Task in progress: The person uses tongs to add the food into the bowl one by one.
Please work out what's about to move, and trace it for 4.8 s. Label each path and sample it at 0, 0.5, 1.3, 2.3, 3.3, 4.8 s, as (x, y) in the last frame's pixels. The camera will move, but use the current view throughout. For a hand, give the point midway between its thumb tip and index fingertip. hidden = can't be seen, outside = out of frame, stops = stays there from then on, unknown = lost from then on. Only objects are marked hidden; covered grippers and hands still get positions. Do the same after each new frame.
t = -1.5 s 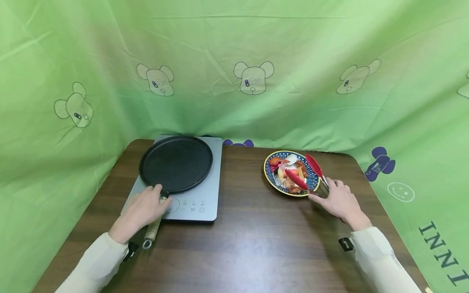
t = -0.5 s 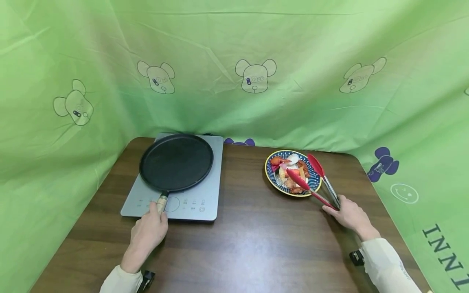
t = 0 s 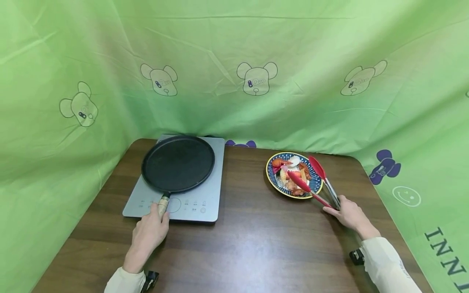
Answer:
red-tipped metal tongs: (319, 187) (319, 189) (318, 186) (312, 186) (303, 192) (307, 197)
right hand: (337, 207) (338, 206) (334, 200) (327, 198) (312, 199) (316, 200)

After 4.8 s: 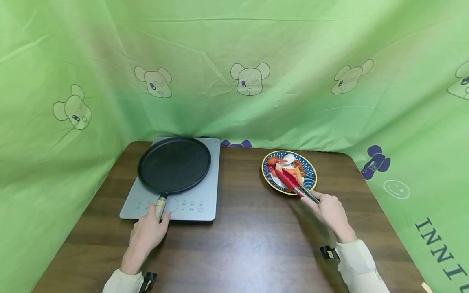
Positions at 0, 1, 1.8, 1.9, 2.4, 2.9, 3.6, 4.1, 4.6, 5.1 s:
red-tipped metal tongs: (301, 190) (305, 185) (284, 176) (281, 175) (261, 173) (245, 175) (231, 176) (223, 174) (219, 170) (215, 167)
pale yellow food slice: (279, 168) (285, 159) (264, 150) (259, 149) (236, 149) (220, 152) (205, 154) (196, 153) (193, 151) (188, 149)
right hand: (311, 196) (313, 191) (294, 185) (290, 184) (270, 184) (253, 183) (239, 183) (231, 183) (228, 180) (222, 176)

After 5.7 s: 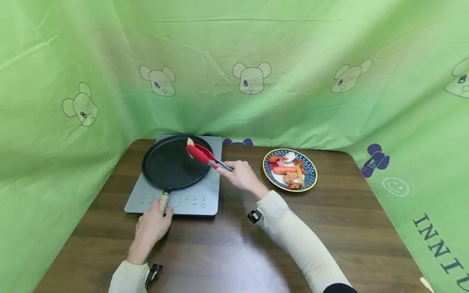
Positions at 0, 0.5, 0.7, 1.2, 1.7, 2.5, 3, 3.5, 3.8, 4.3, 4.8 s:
red-tipped metal tongs: (215, 163) (212, 165) (210, 164) (203, 163) (200, 160) (191, 157) (184, 158) (182, 158) (182, 158) (197, 155) (217, 151)
pale yellow food slice: (190, 145) (189, 146) (186, 145) (180, 146) (178, 146) (171, 144) (164, 146) (164, 148) (163, 161) stops
right hand: (222, 171) (220, 174) (218, 171) (212, 171) (208, 164) (200, 164) (193, 167) (193, 168) (194, 167) (206, 163) (225, 155)

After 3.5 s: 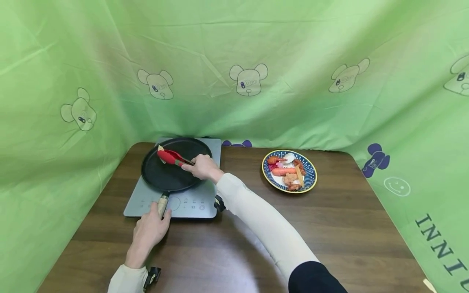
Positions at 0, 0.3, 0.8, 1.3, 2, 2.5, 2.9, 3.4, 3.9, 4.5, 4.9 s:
red-tipped metal tongs: (180, 161) (180, 161) (195, 157) (215, 153) (241, 157) (263, 162) (277, 167) (293, 172) (306, 177) (311, 178) (314, 178)
pale yellow food slice: (160, 151) (159, 164) stops
right hand: (191, 171) (192, 169) (204, 165) (223, 157) (251, 164) (272, 168) (290, 170) (308, 178) (321, 180) (325, 181) (328, 182)

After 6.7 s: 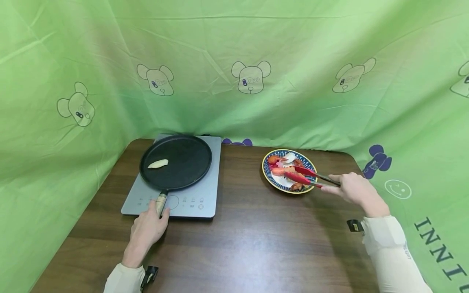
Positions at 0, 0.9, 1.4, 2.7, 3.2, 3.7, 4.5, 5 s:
red-tipped metal tongs: (315, 180) (315, 174) (311, 172) (291, 167) (279, 164) (269, 162) (250, 161) (241, 164)
golden fried food piece: (290, 171) (290, 159) (287, 155) (265, 147) (252, 145) (242, 144) (221, 145) (210, 149)
right hand: (331, 184) (332, 181) (329, 180) (305, 174) (292, 171) (281, 170) (263, 170) (253, 171)

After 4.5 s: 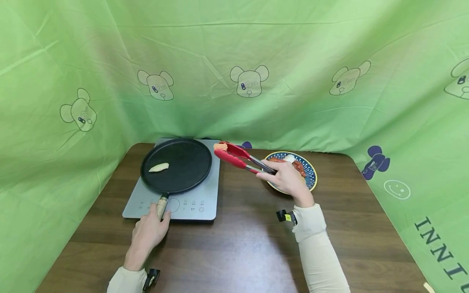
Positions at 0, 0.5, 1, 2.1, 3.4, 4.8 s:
red-tipped metal tongs: (249, 163) (240, 166) (230, 167) (216, 165) (202, 161) (192, 159)
golden fried food piece: (221, 147) (210, 152) (202, 154) (190, 155) (179, 151) (170, 150)
right hand: (262, 171) (253, 173) (244, 174) (228, 171) (212, 163) (201, 166)

